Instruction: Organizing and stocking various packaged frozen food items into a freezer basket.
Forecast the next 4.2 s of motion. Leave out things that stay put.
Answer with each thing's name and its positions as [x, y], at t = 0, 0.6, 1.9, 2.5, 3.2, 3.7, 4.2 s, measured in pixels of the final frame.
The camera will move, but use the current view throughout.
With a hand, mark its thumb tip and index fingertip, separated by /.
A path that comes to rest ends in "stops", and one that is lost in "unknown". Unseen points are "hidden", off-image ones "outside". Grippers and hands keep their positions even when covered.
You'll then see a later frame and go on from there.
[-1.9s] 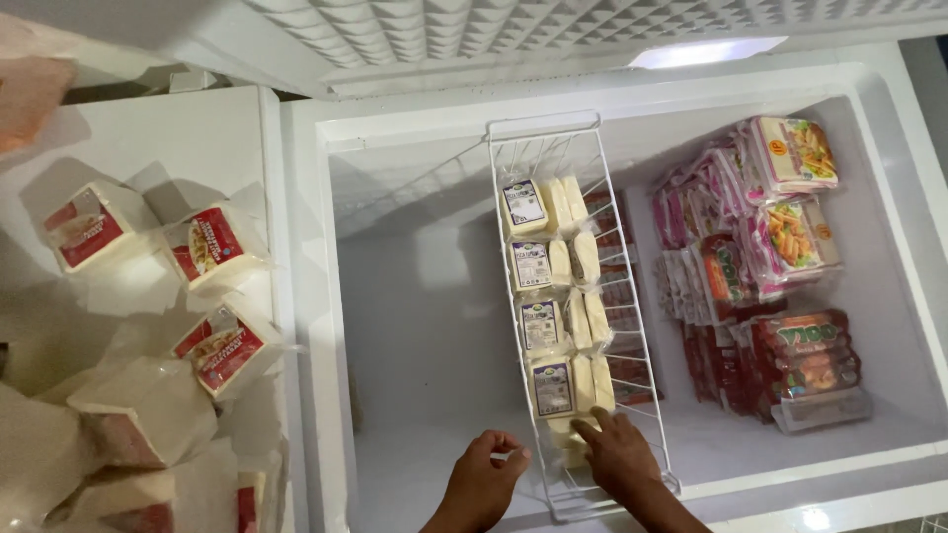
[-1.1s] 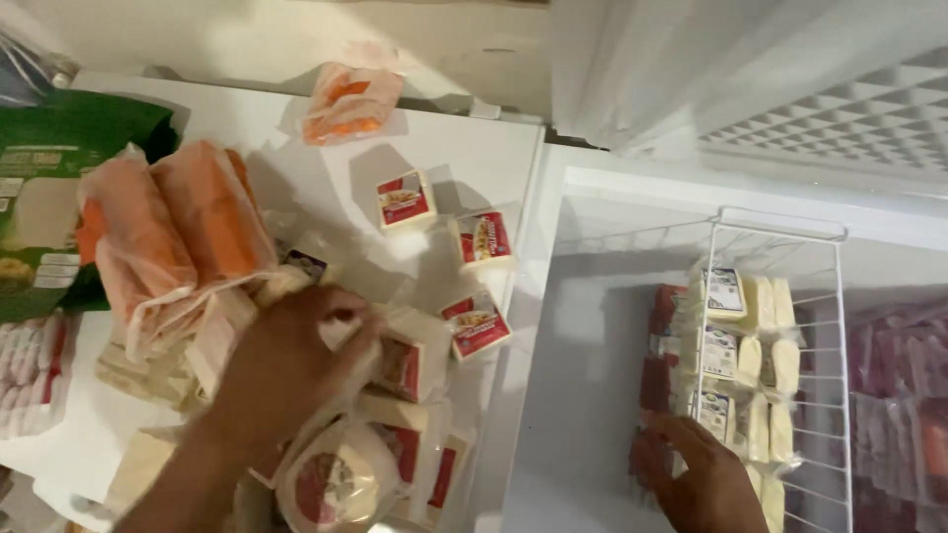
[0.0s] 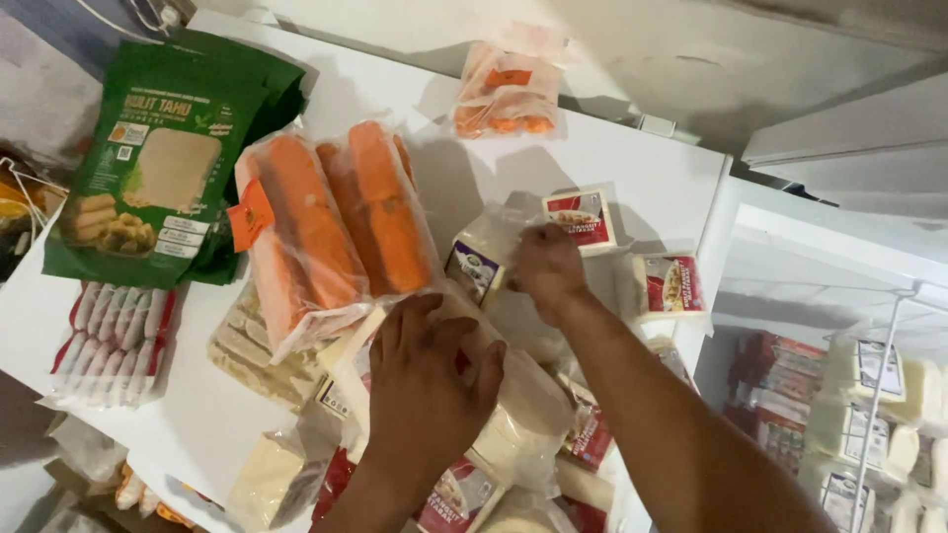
blue-label cheese pack: [477, 264] [618, 262] outside outside outside [943, 365] outside
left hand: [497, 348]/[470, 347] [655, 352]/[571, 218] outside outside outside/[891, 407] [945, 380]/[925, 348] [941, 413]/[935, 368]
right hand: [525, 239]/[512, 243] [734, 237]/[715, 234] outside outside outside unknown

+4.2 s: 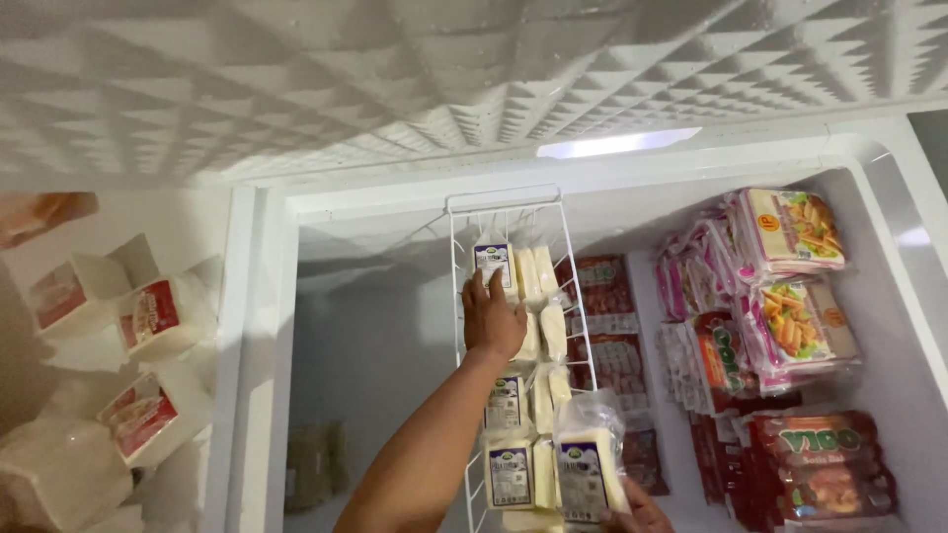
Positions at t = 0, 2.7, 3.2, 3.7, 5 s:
blue-label cheese pack: [588, 471] [494, 324] stops
round white cheese pack: hidden outside outside [5, 448] [50, 319]
right hand: [604, 516]/[601, 478] [512, 338]/[543, 341] [472, 455]/[515, 421] [121, 500]/[152, 429] [46, 368]/[85, 347]

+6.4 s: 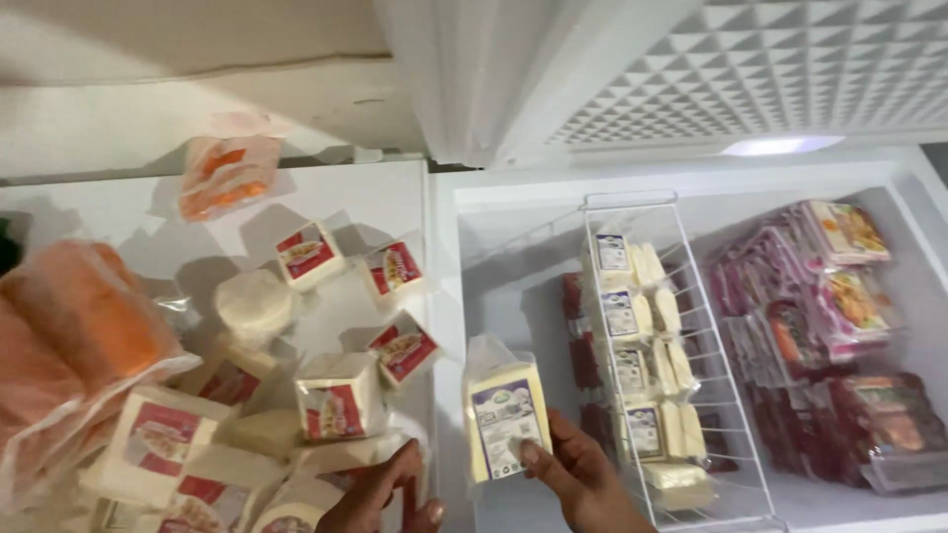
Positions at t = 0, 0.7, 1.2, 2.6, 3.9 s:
blue-label cheese pack: [505, 420] [640, 379] [642, 378] [633, 376] [633, 376]
thick red-label cheese block: [341, 398] [341, 398] [341, 398] [324, 384] [346, 301]
left hand: [435, 509]/[413, 456] outside/[490, 510] outside/[487, 505] [311, 396]/[302, 387] [329, 377]/[347, 331]
right hand: [522, 454]/[502, 423] [656, 388]/[650, 381] [655, 384]/[656, 372] [336, 386]/[320, 351] [419, 342]/[383, 325]

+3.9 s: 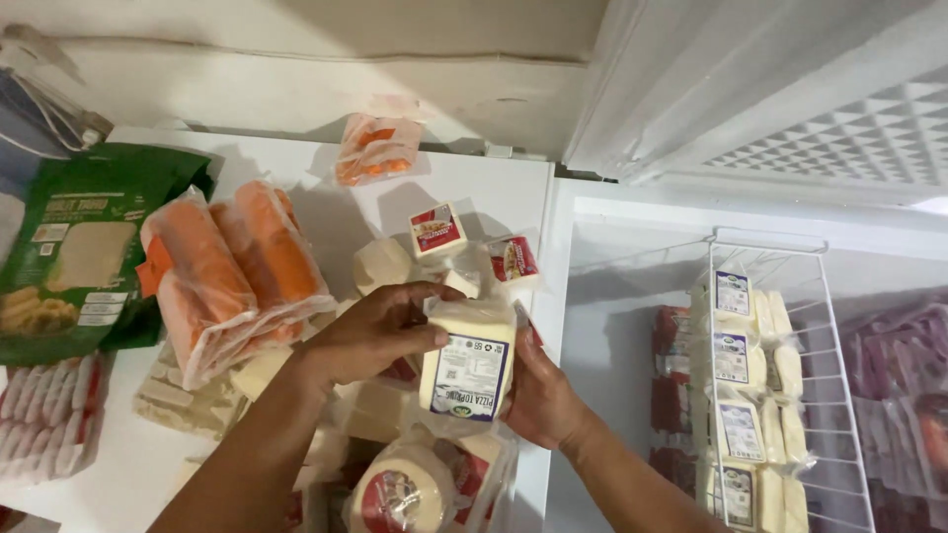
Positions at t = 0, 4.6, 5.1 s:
left hand: [438, 341]/[458, 305] [775, 510]/[728, 461] outside/[769, 511]

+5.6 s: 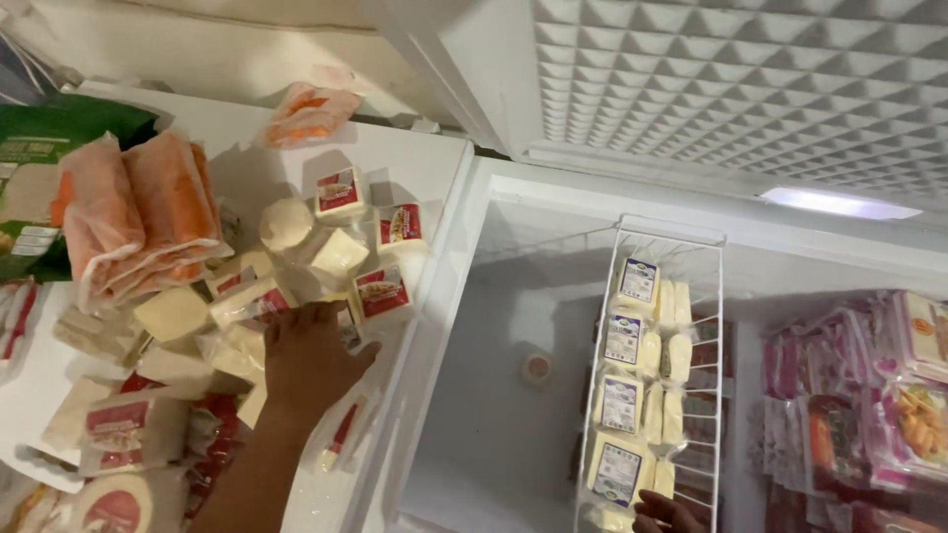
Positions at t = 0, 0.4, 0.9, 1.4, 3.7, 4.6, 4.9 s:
blue-label cheese pack: [342, 321] [331, 308] [314, 290] [296, 269] [682, 287] stops
left hand: [374, 348]/[334, 308] [366, 343]/[329, 293] [370, 336]/[328, 290] [332, 288]/[285, 279] [422, 445]/[424, 439] [243, 373]/[230, 329] [214, 368]/[205, 365]
right hand: [640, 522]/[646, 499] [454, 406]/[475, 373] [382, 326]/[392, 271] [368, 310]/[391, 247] [687, 329]/[702, 318] [597, 410]/[605, 391] [585, 416]/[594, 394]

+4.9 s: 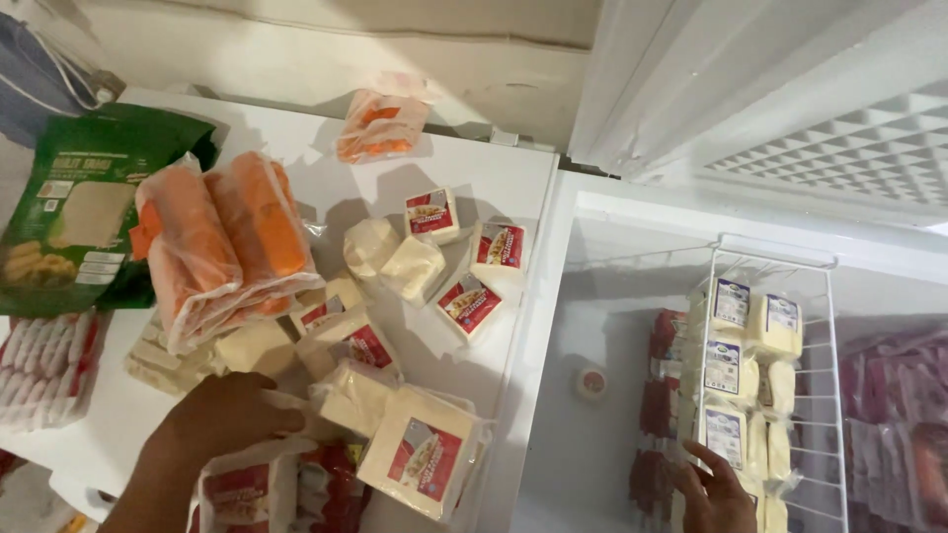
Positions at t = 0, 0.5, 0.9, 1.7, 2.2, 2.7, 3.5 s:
blue-label cheese pack: [219, 385] [219, 385] hidden hidden [258, 417] [187, 385] outside
flat red-label cheese block: [255, 349] [253, 408] [243, 387] [266, 370] [257, 361] stops
large square red-label cheese block: [419, 452] [419, 452] [419, 452] [419, 452] [412, 471] [398, 473] [398, 473]
left hand: [293, 426]/[278, 419] [229, 445]/[227, 389] [195, 368]/[206, 405] [224, 332]/[209, 376] [221, 408]/[230, 432] [105, 404]/[123, 389] [457, 457]/[477, 450]
right hand: [683, 474]/[687, 449] [688, 473]/[689, 454] [672, 477]/[665, 459] [454, 527]/[458, 431] outside/[419, 451] outside/[459, 438] outside/[560, 499]

